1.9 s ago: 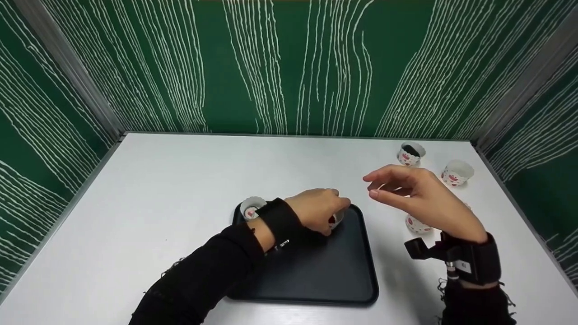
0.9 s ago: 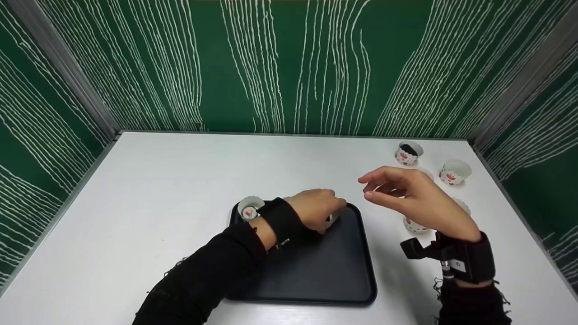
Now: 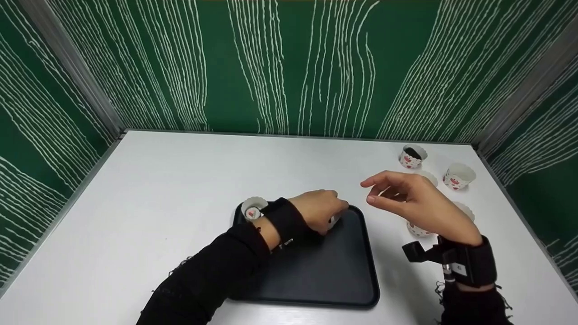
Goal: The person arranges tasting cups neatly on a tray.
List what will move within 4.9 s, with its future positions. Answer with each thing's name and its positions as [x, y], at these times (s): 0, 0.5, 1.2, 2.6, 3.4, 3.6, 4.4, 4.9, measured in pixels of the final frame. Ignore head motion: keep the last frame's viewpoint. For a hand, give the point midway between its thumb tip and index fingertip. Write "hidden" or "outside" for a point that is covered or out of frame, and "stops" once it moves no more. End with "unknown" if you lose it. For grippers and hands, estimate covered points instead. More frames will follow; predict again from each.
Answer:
left hand: [345, 220] [345, 219] [345, 219] [294, 167] [266, 166] stops
right hand: [376, 193] [377, 193] [377, 193] [378, 191] [378, 182] [388, 173] [412, 143] [412, 147]

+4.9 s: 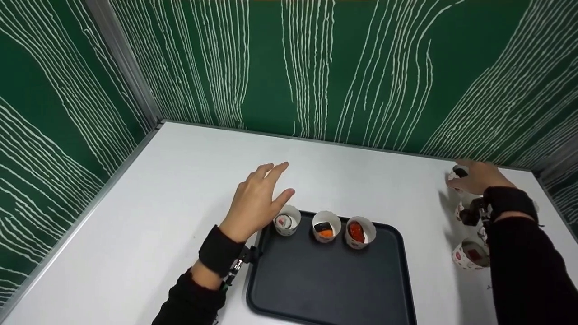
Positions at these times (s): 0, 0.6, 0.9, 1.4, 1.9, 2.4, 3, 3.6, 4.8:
floral paper cup with dark seaweed-wrapped sushi: [458, 176] [451, 180] [444, 184] [437, 186] [436, 184] [439, 181] [440, 186] [427, 194] [411, 209]
left hand: [301, 175] [302, 177] [303, 178] [302, 180] [303, 181] [305, 180] [309, 183] [314, 185] [334, 200]
right hand: [464, 169] [458, 173] [454, 178] [442, 184] [442, 182] [442, 178] [442, 181] [431, 187] [418, 203]

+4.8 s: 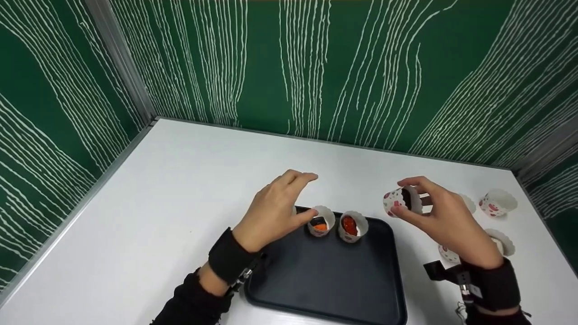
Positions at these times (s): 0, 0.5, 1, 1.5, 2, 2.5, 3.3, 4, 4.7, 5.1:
floral paper cup with dark seaweed-wrapped sushi: [401, 201] [392, 205] [383, 209] [368, 215] [356, 222] [354, 223] [352, 221] [350, 220] [342, 219] [341, 223]
left hand: [329, 193] [342, 201] [353, 211] [360, 218] [363, 220] [362, 220] [356, 217] [356, 217] [358, 217] [361, 221]
right hand: [408, 196] [397, 200] [389, 204] [375, 209] [363, 217] [361, 218] [366, 217] [365, 217] [367, 219] [368, 223]

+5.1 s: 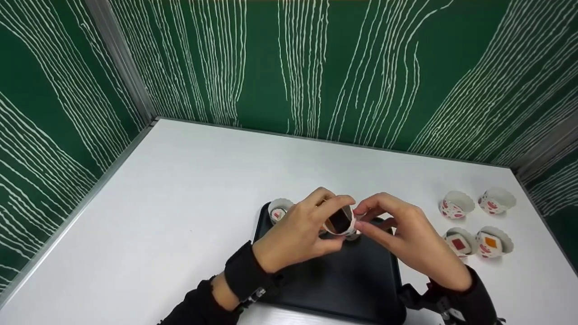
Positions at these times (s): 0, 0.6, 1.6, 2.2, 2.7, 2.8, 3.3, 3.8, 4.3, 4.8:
floral paper cup with dark seaweed-wrapped sushi: [340, 220] [338, 223] [337, 224] [338, 227] [353, 224] [357, 225] [377, 226] [389, 226] [393, 231] [389, 235]
left hand: [360, 218] [359, 222] [356, 222] [358, 226] [369, 225] [374, 225] [393, 228] [404, 229] [405, 233] [399, 236]
right hand: [367, 220] [365, 224] [388, 217] [418, 208] [428, 207] [432, 206] [445, 204] [472, 200] [471, 201] [466, 200]

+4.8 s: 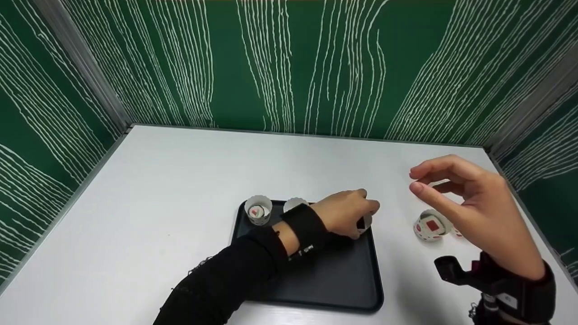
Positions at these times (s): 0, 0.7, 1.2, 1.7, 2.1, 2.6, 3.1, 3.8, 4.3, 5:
left hand: [374, 222] [373, 220] [377, 217] [381, 209] [370, 195] [322, 188] [292, 184] [289, 185] [292, 189] [293, 190]
right hand: [424, 181] [422, 180] [421, 180] [419, 180] [415, 180] [414, 180] [418, 170] [433, 198] [441, 213] [438, 216]

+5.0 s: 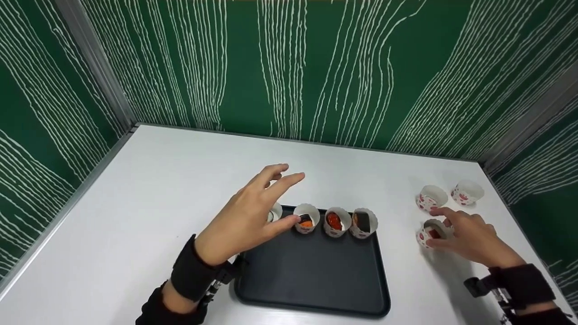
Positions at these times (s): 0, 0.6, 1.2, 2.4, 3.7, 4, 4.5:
floral paper cup with red-centered square sushi: [432, 235] [425, 231] [422, 231] [389, 212] [334, 208] [326, 211] [320, 214]
left hand: [313, 196] [313, 196] [311, 195] [313, 198] [326, 210] [329, 214] [331, 213]
right hand: [440, 225] [429, 229] [427, 228] [395, 208] [340, 203] [332, 206] [326, 210]

